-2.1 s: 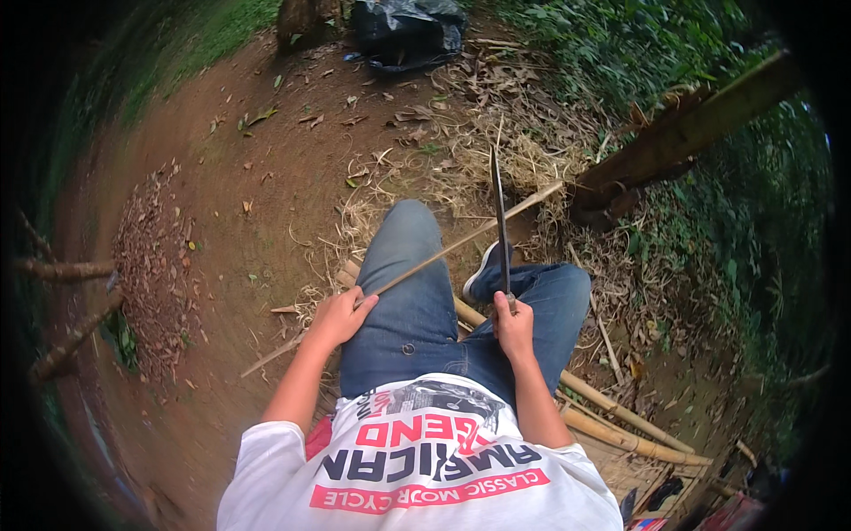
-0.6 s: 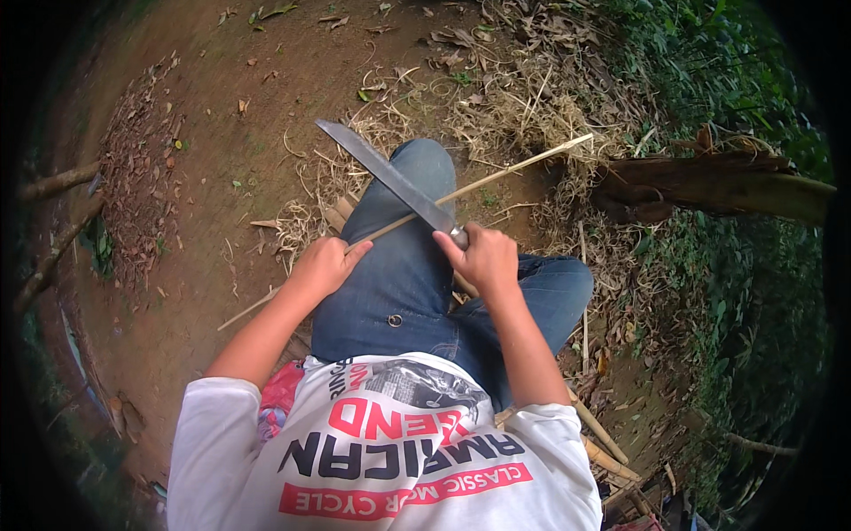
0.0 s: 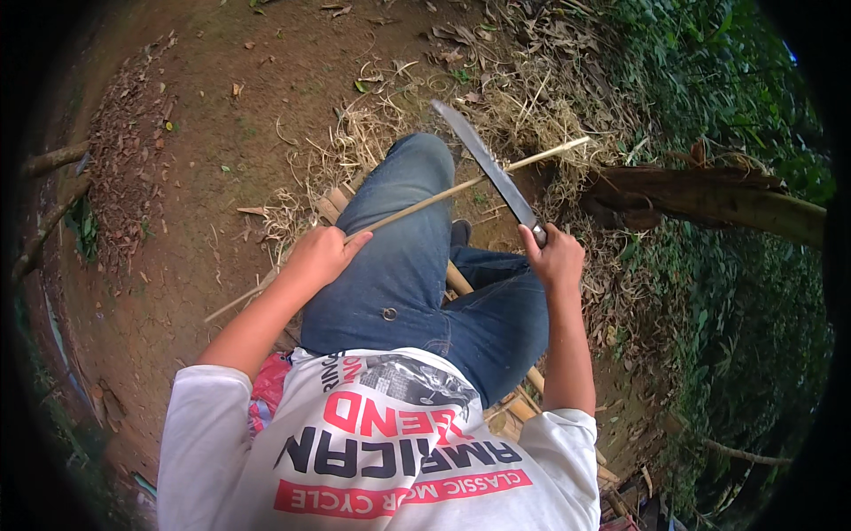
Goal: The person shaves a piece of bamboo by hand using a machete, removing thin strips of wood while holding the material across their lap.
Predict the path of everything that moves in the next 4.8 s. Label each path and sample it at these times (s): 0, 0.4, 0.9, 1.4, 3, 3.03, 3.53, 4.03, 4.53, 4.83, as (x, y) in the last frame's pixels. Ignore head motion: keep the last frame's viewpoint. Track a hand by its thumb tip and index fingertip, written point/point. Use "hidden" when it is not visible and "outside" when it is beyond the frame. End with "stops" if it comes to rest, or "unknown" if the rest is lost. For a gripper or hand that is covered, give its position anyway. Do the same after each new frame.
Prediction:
machete: (497, 175) (430, 170) (388, 194) (447, 165) (497, 152) (532, 144) (438, 160) (539, 150) (639, 168) (592, 199)
bamboo strip: (399, 215) (397, 213) (405, 210) (409, 208) (401, 202) (402, 204) (405, 199) (412, 199) stops
right hand: (519, 228)/(544, 242) (469, 217)/(498, 226) (433, 235)/(468, 239) (474, 218)/(500, 230) (521, 199)/(545, 212) (546, 195)/(565, 212) (468, 210)/(496, 222) (543, 204)/(556, 223) (622, 207)/(618, 225) (573, 235)/(553, 260)

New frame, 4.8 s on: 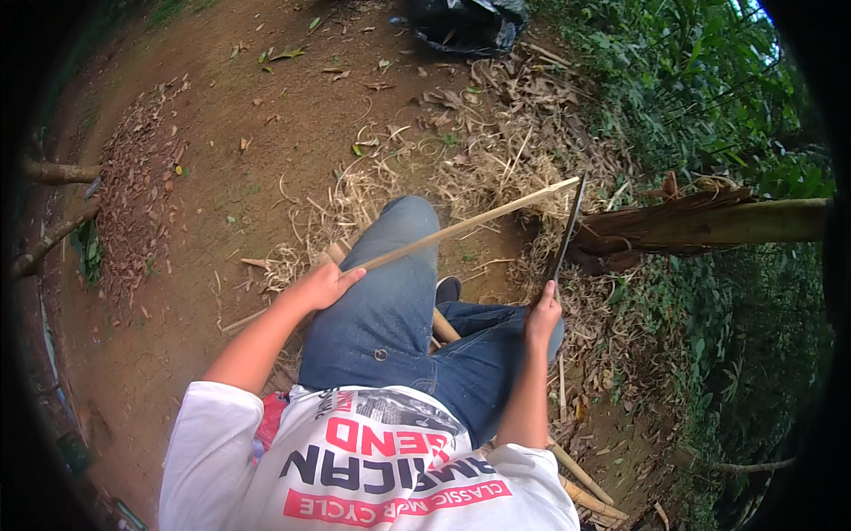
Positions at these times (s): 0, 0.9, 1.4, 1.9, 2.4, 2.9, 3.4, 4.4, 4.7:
machete: (565, 244) (568, 271) (527, 229) (504, 216) (551, 204) (554, 207) (398, 212) (372, 240) (421, 236)
bamboo strip: (403, 251) (370, 246) (370, 231) (401, 154) (490, 142) (434, 124) (439, 231) (407, 263) (407, 266)
left hand: (361, 273)/(334, 291) (378, 260)/(338, 255) (373, 256)/(341, 226) (398, 178)/(394, 149) (499, 251)/(500, 253) (438, 155)/(433, 177) (383, 266)/(367, 280) (366, 294)/(354, 296) (368, 295)/(356, 298)
right hand: (550, 279)/(533, 304) (523, 306)/(516, 322) (495, 294)/(504, 283) (476, 284)/(484, 293) (494, 252)/(497, 264) (493, 257)/(491, 258) (416, 277)/(440, 288) (399, 284)/(425, 295) (442, 277)/(466, 293)

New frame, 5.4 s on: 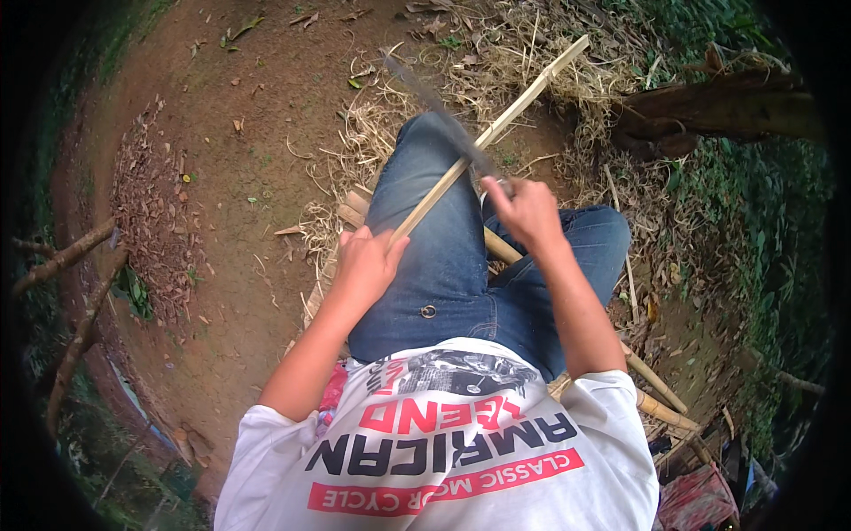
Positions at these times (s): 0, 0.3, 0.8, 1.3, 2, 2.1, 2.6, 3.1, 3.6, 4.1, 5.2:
machete: (455, 133) (445, 130) (425, 137) (391, 189) (389, 186) (390, 186) (396, 186) (395, 183) (389, 184) (379, 201) (456, 135)
bamboo strip: (439, 190) (427, 193) (427, 191) (425, 201) (411, 214) (408, 218) (409, 217) (408, 218) (411, 206) (411, 211) (419, 202)
left hand: (406, 241)/(392, 246) (391, 250)/(379, 250) (373, 263)/(361, 264) (341, 265)/(337, 254) (353, 274)/(337, 256) (350, 277)/(339, 259) (352, 270)/(345, 265) (329, 255)/(322, 256) (350, 267)/(337, 282) (369, 264)/(355, 290) (384, 257)/(370, 271)
right hand: (481, 184)/(506, 203) (492, 176)/(518, 189) (469, 191)/(494, 205) (435, 244)/(463, 250) (438, 241)/(469, 248) (440, 242)/(471, 250) (438, 241)/(472, 252) (437, 240)/(469, 251) (430, 239)/(463, 248) (428, 237)/(467, 236) (495, 183)/(520, 203)

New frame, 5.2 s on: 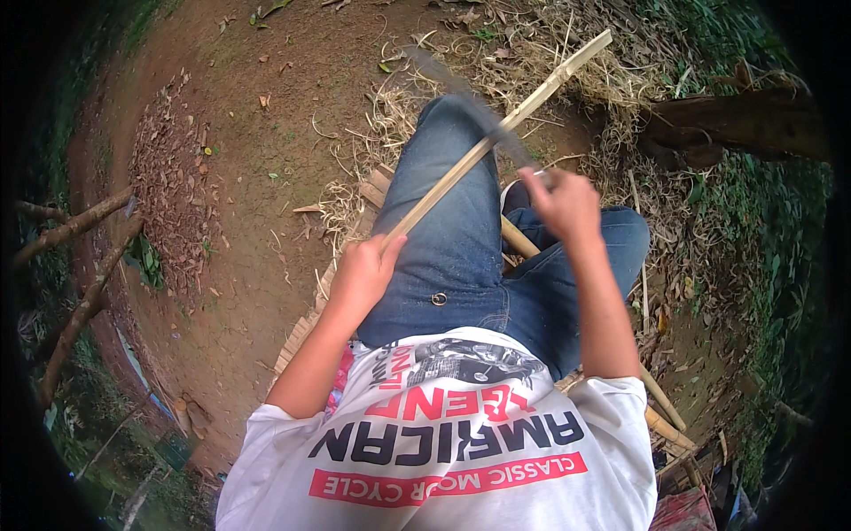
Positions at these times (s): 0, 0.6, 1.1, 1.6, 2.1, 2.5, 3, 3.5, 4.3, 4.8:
machete: (485, 122) (414, 178) (476, 110) (469, 116) (459, 125) (514, 89) (526, 83) (552, 90) (486, 113) (529, 86)
bamboo strip: (443, 186) (451, 170) (461, 162) (461, 161) (462, 160) (468, 157) (469, 157) (469, 162) (481, 157) (482, 162)
left hand: (403, 238)/(388, 252) (401, 229)/(384, 253) (402, 232)/(391, 241) (405, 230)/(391, 240) (406, 227)/(394, 237) (410, 224)/(396, 234) (413, 222)/(397, 230) (414, 220)/(399, 225) (422, 212)/(402, 225) (428, 210)/(408, 223)
right hand: (521, 174)/(544, 196) (463, 225)/(491, 218) (501, 166)/(539, 177) (506, 163)/(541, 174) (504, 169)/(541, 175) (536, 143)/(566, 160) (549, 137)/(576, 159) (577, 132)/(604, 154) (528, 157)/(561, 168) (558, 142)/(587, 160)

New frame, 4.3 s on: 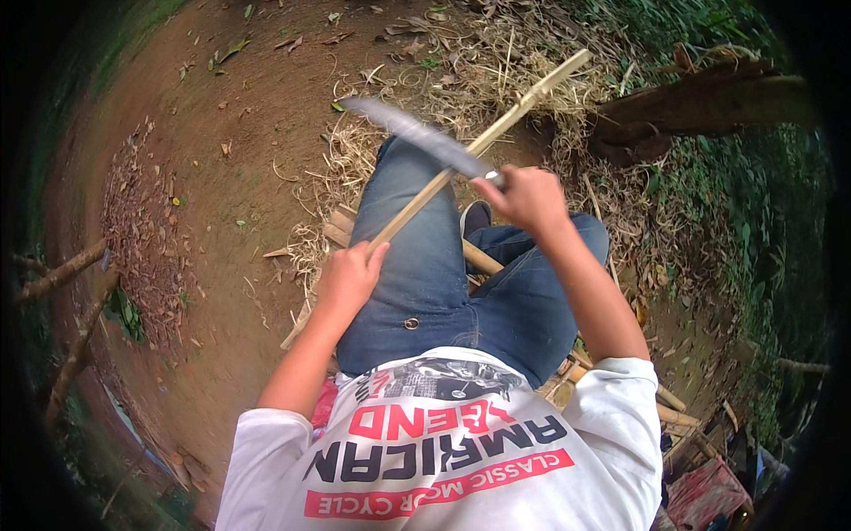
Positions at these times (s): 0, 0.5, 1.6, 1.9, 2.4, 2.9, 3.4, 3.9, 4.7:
machete: (433, 143) (472, 112) (526, 99) (462, 135) (569, 95) (605, 87) (624, 98) (681, 117) (571, 166)
bamboo strip: (433, 186) (435, 190) (436, 177) (427, 177) (430, 189) (437, 177) (436, 185) (441, 175) (426, 170)
left hand: (384, 245)/(367, 259) (389, 242)/(372, 256) (382, 237)/(366, 250) (374, 243)/(356, 256) (385, 237)/(365, 248) (375, 239)/(359, 250) (357, 256)/(343, 264) (345, 260)/(338, 263) (347, 253)/(327, 257)
right hand: (477, 180)/(511, 185) (503, 162)/(534, 174) (549, 152)/(578, 168) (518, 164)/(550, 173) (573, 147)/(596, 163) (606, 136)/(629, 155) (628, 145)/(650, 167) (679, 158)/(685, 186) (560, 233)/(546, 261)

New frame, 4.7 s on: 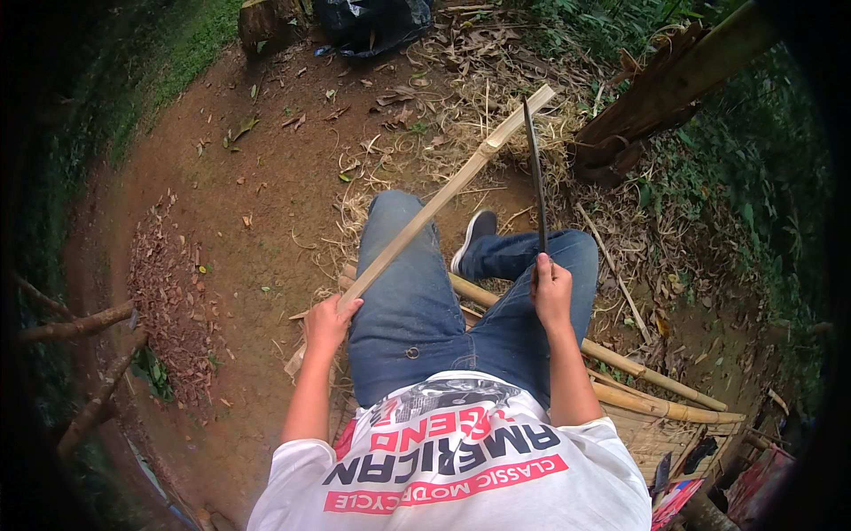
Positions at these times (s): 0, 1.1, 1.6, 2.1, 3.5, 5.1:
machete: (539, 192) (396, 245) (446, 211) (439, 207) (394, 251) (489, 154)
bamboo strip: (419, 222) (416, 241) (422, 238) (423, 241) (422, 235) (426, 232)
left hand: (359, 300)/(343, 306) (375, 305)/(358, 332) (381, 299)/(362, 328) (381, 299)/(364, 325) (383, 295)/(361, 325) (382, 293)/(358, 321)
right hand: (540, 253)/(535, 282) (437, 270)/(471, 264) (482, 237)/(511, 240) (473, 231)/(502, 232) (443, 258)/(476, 247) (492, 208)/(521, 207)

